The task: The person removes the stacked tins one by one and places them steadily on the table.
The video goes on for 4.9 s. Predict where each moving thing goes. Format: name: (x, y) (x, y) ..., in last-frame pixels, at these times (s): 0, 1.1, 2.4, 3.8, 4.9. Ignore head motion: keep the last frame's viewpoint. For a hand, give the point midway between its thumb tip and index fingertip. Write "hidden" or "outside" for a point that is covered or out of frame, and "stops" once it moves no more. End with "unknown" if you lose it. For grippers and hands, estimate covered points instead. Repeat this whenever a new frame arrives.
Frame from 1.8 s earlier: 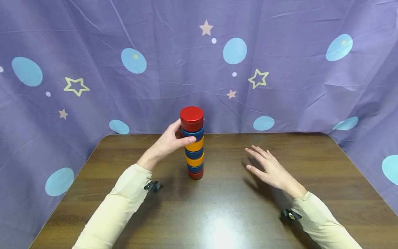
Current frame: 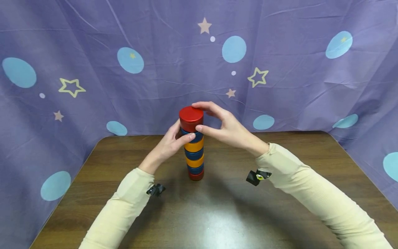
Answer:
red round tin: (192, 119) (216, 117) (227, 147) stops
right hand: (190, 117) (215, 116) (224, 147) (221, 146) (228, 142)

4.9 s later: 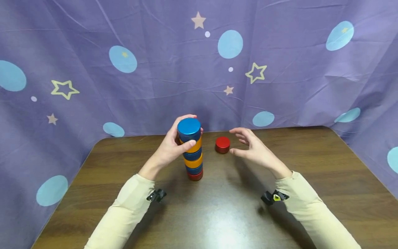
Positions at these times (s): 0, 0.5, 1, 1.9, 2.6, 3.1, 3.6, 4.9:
blue round tin: (190, 129) (190, 129) (190, 129) (189, 130) (193, 129) (204, 126) (215, 128) (238, 141)
left hand: (192, 128) (194, 135) (194, 136) (191, 136) (191, 134) (192, 136) stops
right hand: (226, 141) (221, 144) (210, 137) (188, 126) (191, 125) (202, 123) (213, 126) (235, 139)

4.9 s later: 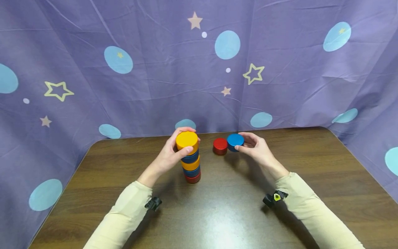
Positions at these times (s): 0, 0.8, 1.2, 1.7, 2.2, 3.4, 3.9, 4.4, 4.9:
left hand: (190, 139) (190, 139) (190, 139) (190, 139) (191, 140) (193, 150) (191, 147) stops
right hand: (233, 141) (233, 144) (232, 144) (232, 143) (240, 140) (235, 139) (210, 143) (191, 140) (186, 139)

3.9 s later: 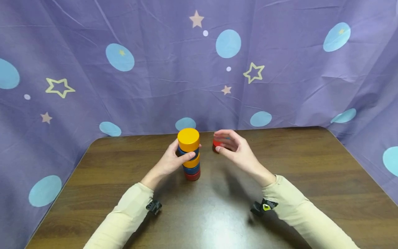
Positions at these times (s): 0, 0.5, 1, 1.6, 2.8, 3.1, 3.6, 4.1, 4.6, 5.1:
yellow round tin: (188, 140) (188, 140) (189, 140) (199, 136) (238, 140) (243, 141) (249, 142) stops
right hand: (211, 141) (191, 138) (186, 137) (195, 134) (233, 139) (239, 140) (245, 140) (249, 141) (246, 139) (245, 141)

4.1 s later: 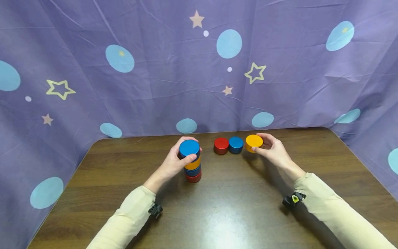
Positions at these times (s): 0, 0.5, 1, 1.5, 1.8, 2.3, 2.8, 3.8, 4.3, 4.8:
blue round tin: (190, 150) (190, 150) (190, 150) (190, 150) (190, 150) (190, 150) (190, 150) (190, 150) (192, 150) (200, 146)
left hand: (194, 148) (193, 149) (193, 149) (192, 152) (190, 157) stops
right hand: (251, 142) (248, 140) (247, 142) (251, 136) (246, 138) (236, 144) (221, 149) (187, 147) (187, 148) (195, 144)

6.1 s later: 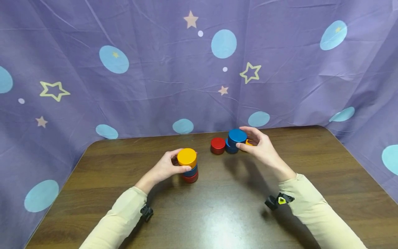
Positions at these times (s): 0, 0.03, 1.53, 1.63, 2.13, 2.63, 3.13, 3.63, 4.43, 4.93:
blue round tin: (237, 138) (238, 139) (258, 146) (259, 146) (263, 145) (265, 143) (263, 142) stops
right hand: (234, 137) (234, 137) (254, 144) (256, 144) (259, 143) (262, 141) (259, 140) (258, 140) (269, 140) (265, 138)

